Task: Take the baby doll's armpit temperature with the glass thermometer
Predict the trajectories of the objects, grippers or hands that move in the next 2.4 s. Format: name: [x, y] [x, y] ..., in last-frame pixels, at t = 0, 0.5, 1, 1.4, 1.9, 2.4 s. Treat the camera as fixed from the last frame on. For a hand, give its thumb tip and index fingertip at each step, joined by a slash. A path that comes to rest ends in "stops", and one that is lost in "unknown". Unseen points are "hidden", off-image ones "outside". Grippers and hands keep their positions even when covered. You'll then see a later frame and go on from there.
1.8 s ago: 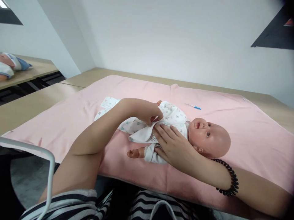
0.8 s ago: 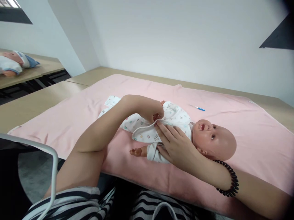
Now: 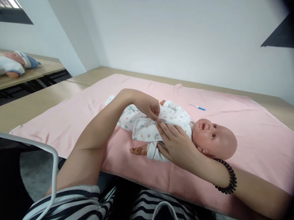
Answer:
left hand: [157, 122]/[155, 122] [152, 122]/[150, 119] [151, 119]/[153, 120] [153, 122]/[153, 119] [145, 122]/[142, 117] [162, 111]/[161, 110]
right hand: [158, 143]/[156, 124] [159, 142]/[157, 124] [159, 143]/[156, 124] [159, 142]/[157, 124] [160, 144]/[159, 126] [150, 174]/[144, 170]

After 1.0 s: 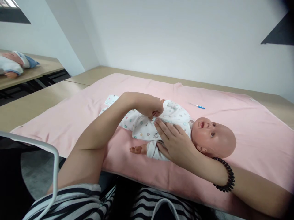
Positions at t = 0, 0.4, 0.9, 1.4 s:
left hand: [150, 118]/[152, 119] [152, 121]/[153, 119] [144, 121]/[142, 117] [161, 110]/[161, 109]
right hand: [158, 142]/[156, 123] [158, 141]/[156, 123] [160, 143]/[158, 125] [150, 173]/[144, 169]

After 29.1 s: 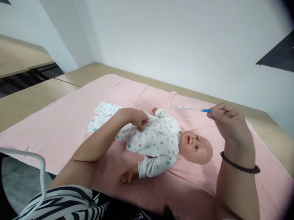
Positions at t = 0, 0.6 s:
right hand: [220, 112]/[214, 108] [224, 115]/[229, 112]

